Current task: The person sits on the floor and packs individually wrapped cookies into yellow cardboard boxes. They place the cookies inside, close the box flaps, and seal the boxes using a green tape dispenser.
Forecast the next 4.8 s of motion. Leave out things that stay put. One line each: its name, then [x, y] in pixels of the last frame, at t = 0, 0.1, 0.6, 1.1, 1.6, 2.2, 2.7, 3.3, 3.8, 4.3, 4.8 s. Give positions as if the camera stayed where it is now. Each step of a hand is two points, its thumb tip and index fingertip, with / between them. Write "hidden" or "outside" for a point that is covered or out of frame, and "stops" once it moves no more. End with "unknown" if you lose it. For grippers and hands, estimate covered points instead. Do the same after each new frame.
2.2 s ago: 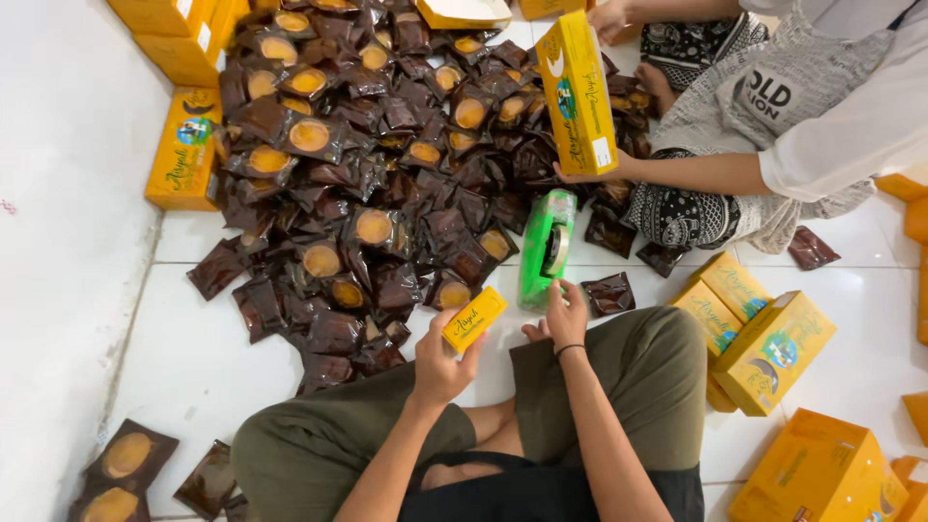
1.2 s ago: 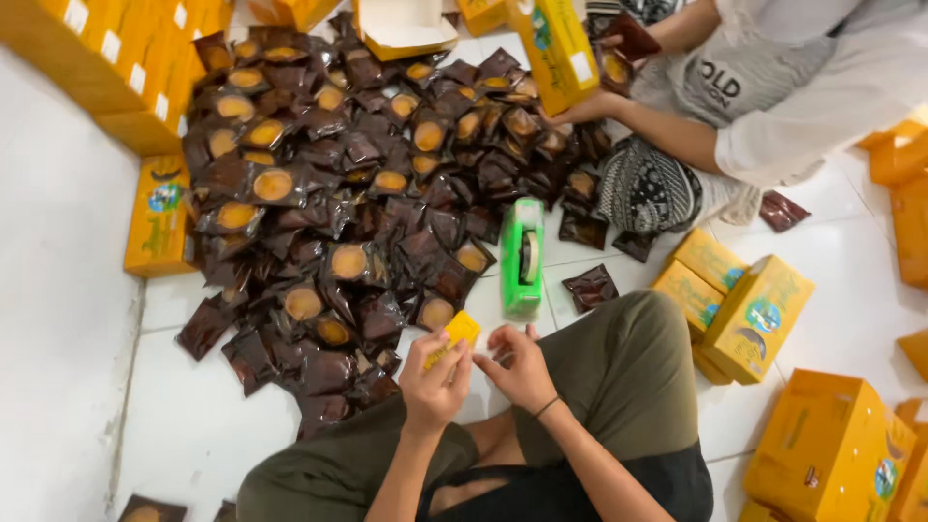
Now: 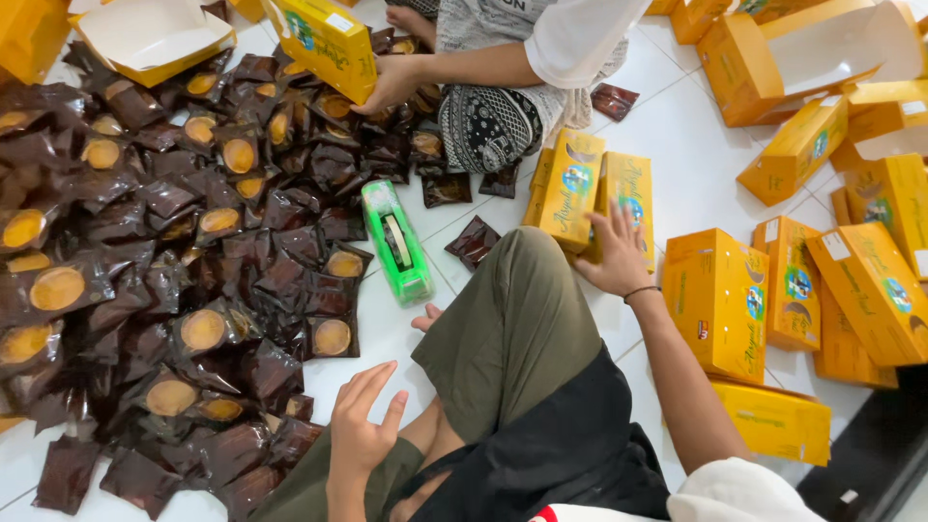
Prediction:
yellow cookie box: [626, 206] [630, 207] [472, 309] [361, 353] [360, 357] [361, 355] [356, 361] [365, 338] [350, 345] [360, 345] [338, 350]
left hand: [405, 401]/[399, 373] [413, 399]/[407, 372] [436, 394]/[361, 376] [374, 384]/[350, 341] [371, 381]/[351, 340] [371, 384]/[367, 343] [368, 355]/[355, 331] [374, 394]/[345, 366] [361, 379]/[331, 370] [372, 374]/[332, 360] [352, 376]/[298, 374]
right hand: [578, 270]/[583, 225] [589, 258]/[640, 220] [528, 376]/[497, 306] [412, 280]/[415, 276] [384, 326]/[381, 322] [417, 293]/[430, 296] [442, 298]/[448, 301] [368, 368]/[364, 365] [404, 326]/[415, 320] [403, 266]/[414, 267] [399, 313]/[397, 315]

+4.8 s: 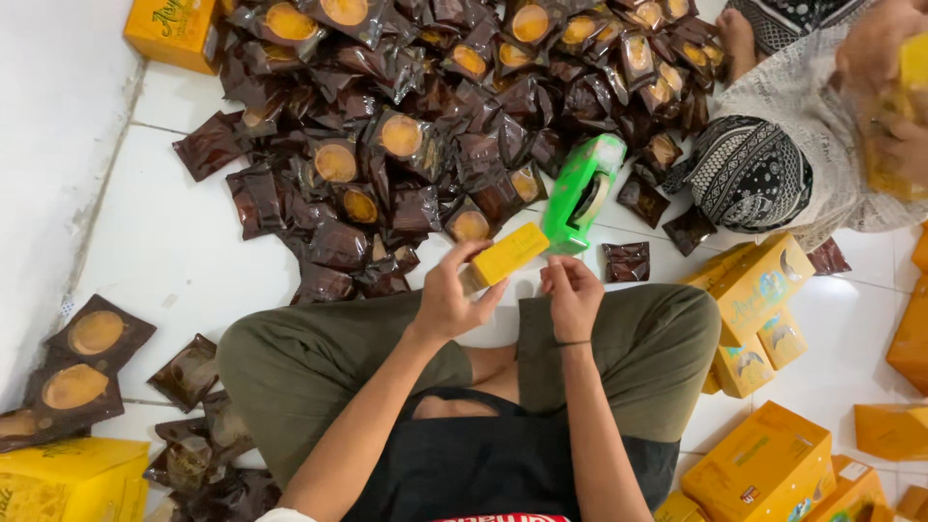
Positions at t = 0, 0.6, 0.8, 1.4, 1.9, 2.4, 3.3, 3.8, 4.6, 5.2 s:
yellow cookie box: [508, 255] [517, 274] [565, 236] [490, 261] [517, 255] [543, 307] [807, 342] [780, 344] stops
yellow cookie box: [899, 123] [899, 123] [899, 123] [899, 123] [899, 123] [899, 123] [899, 123] [844, 389] [810, 387] [535, 321]
left hand: [512, 288]/[483, 249] [513, 309]/[509, 303] [537, 350]/[515, 294] [501, 280]/[470, 260] [525, 295]/[506, 265] [520, 335]/[502, 255] [517, 318]/[518, 295] [511, 321]/[506, 296] [544, 351]/[541, 287] [506, 339]/[513, 308]
right hand: [555, 267]/[551, 266] [537, 282]/[523, 277] [569, 254]/[572, 226] [566, 265]/[560, 273] [508, 303]/[532, 295] [539, 341]/[562, 306] [788, 402]/[804, 374] [777, 378]/[760, 391] [751, 410]/[727, 381] [753, 264]/[807, 292]

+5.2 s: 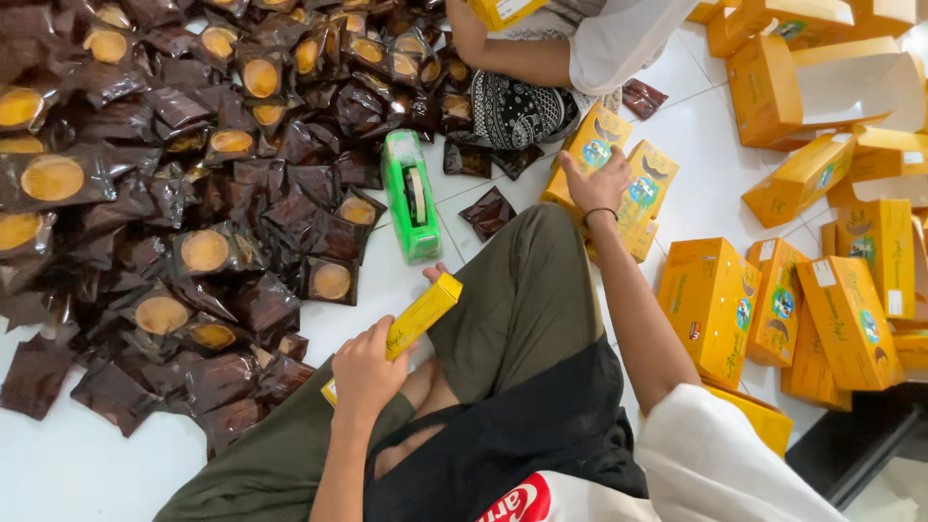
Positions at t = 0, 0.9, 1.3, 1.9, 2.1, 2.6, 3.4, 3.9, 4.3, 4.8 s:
yellow cookie box: [402, 331] [368, 316] [363, 315] [365, 315] [365, 316] [364, 313] [347, 303] [366, 280] stops
left hand: [407, 355]/[394, 327] [384, 332]/[386, 299] [376, 329]/[375, 294] [377, 334]/[377, 298] [377, 337]/[379, 301] [370, 335]/[362, 292] [351, 295]/[335, 276] [364, 350]/[335, 306] [369, 329]/[357, 298] [373, 324]/[346, 316]
right hand: [558, 157]/[615, 149] [435, 257]/[455, 232] [445, 253]/[448, 260] [443, 259]/[447, 260] [448, 267]/[452, 267] [392, 284]/[403, 261] [411, 213]/[422, 216] [363, 312]/[378, 287] [432, 224]/[432, 228] [433, 257]/[433, 260]

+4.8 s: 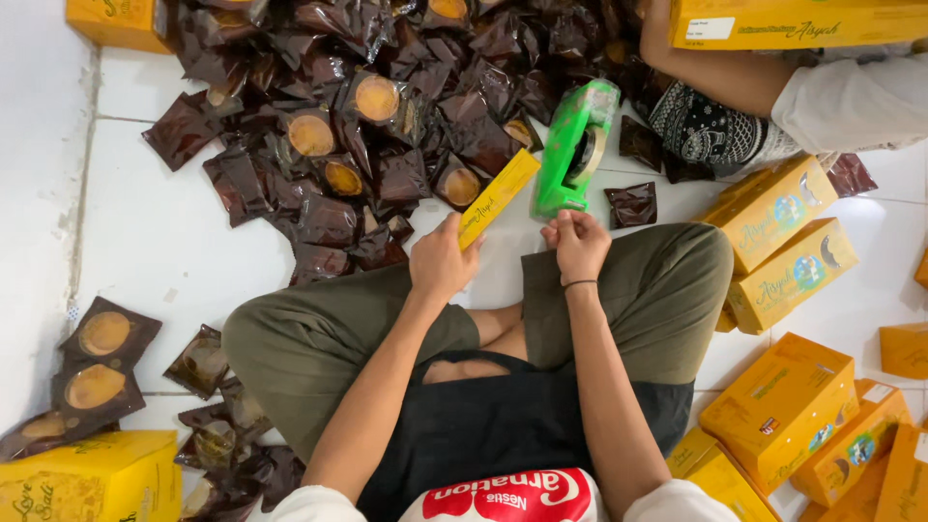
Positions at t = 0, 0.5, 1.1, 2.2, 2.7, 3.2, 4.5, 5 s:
yellow cookie box: [490, 204] [497, 224] [503, 223] [505, 229] [505, 224] [604, 246] [806, 227] [793, 236]
left hand: [487, 252]/[464, 230] [498, 253]/[502, 230] [533, 291]/[490, 232] [512, 254]/[508, 252] [532, 270]/[521, 240] [468, 272]/[463, 208] [498, 273]/[497, 245] [430, 212]/[424, 195]
right hand: [566, 220]/[563, 222] [550, 239]/[587, 243] [531, 229]/[542, 195] [550, 236]/[544, 240] [505, 281]/[506, 269] [628, 274]/[655, 255] [771, 272]/[823, 249] [485, 223]/[481, 203]

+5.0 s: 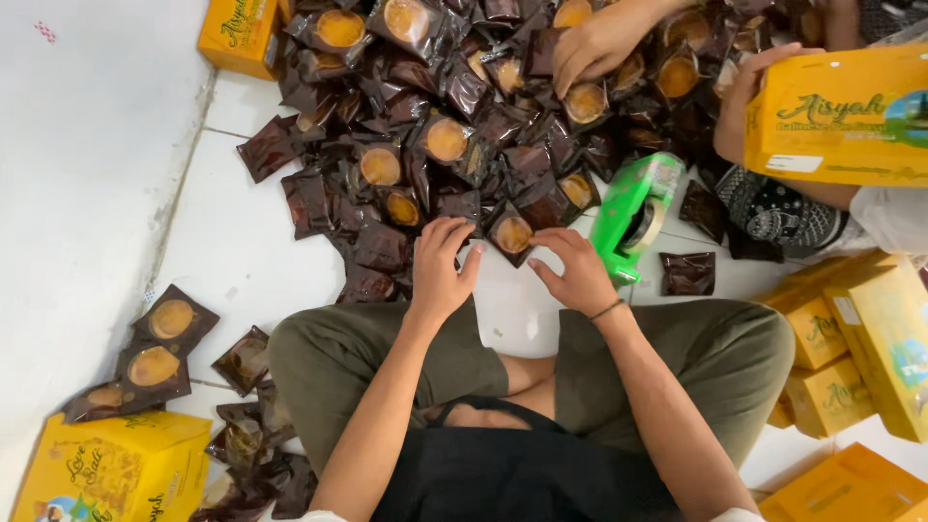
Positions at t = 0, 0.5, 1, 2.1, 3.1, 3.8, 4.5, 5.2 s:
cookie in brown wrapper: [510, 233] [510, 233] [507, 251] [492, 261] [503, 264] stops
cookie in brown wrapper: [542, 203] [542, 203] [546, 235] [511, 237] [495, 208] [504, 210] [517, 231] [510, 231]
cookie in brown wrapper: [402, 209] [402, 209] [402, 209] [402, 209] [402, 209] [402, 209] [402, 206] [431, 179]
left hand: [480, 253]/[476, 235] [503, 265]/[496, 245] [527, 275]/[526, 257] [499, 229]/[502, 239] [501, 237]/[512, 249] [506, 241]/[511, 244] [437, 216]/[446, 219] [447, 194]/[429, 179]
right hand: [532, 270]/[531, 250] [519, 267]/[541, 209] [535, 254]/[565, 216] [495, 255]/[493, 241] [534, 226]/[527, 234] [529, 234]/[531, 232] [527, 246]/[541, 217] [523, 245]/[534, 215]

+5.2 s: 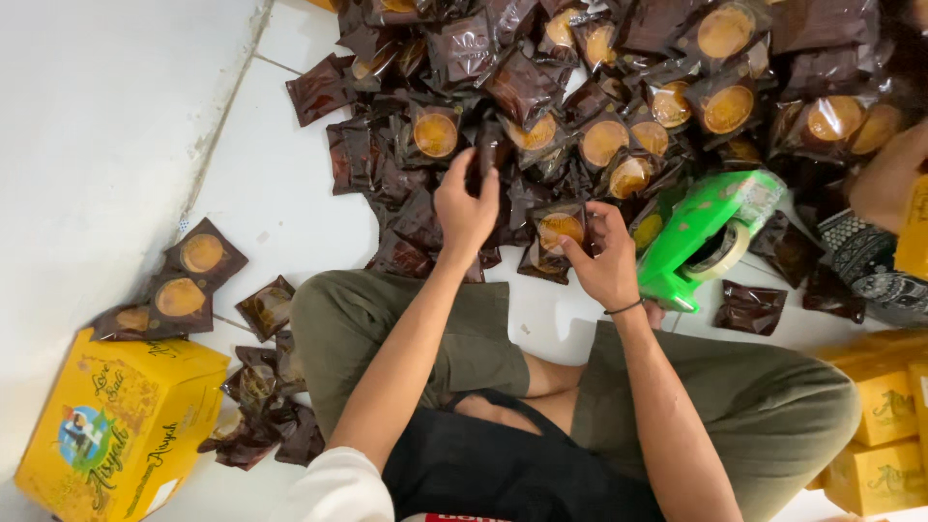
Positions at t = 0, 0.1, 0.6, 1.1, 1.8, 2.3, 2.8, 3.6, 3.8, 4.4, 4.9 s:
cookie in brown wrapper: [560, 231] [562, 229] [569, 228] [570, 226] [567, 228] [565, 227] [562, 229] [566, 226] [566, 229] [586, 217] [616, 203]
cookie in brown wrapper: [484, 157] [481, 147] [538, 185] [526, 149] [546, 170] [546, 170] [546, 170] [546, 170] [546, 170] hidden hidden
cookie in brown wrapper: hidden hidden [484, 146] [467, 170] [443, 204] [448, 169] [483, 155] stops
cookie in brown wrapper: [416, 218] [416, 218] [416, 218] [416, 218] hidden hidden [409, 233] [444, 200] [488, 170] [518, 192] [527, 185]
left hand: [499, 178]/[482, 157] [471, 166]/[466, 143] [539, 215]/[522, 169] [537, 211]/[495, 143] [415, 179]/[470, 189] [418, 167]/[471, 158] [481, 258]/[456, 235] [440, 200]/[428, 209] [472, 207]/[453, 225] [501, 224]/[508, 202] [479, 196]/[453, 167]
right hand: [570, 247]/[590, 216] [573, 246]/[595, 214] [573, 242]/[598, 210] [575, 241]/[599, 209] [571, 241]/[595, 210] [570, 241]/[595, 209] [570, 244]/[594, 211] [574, 239]/[595, 208] [572, 243]/[592, 212] [598, 229]/[618, 204] [627, 220]/[659, 199]

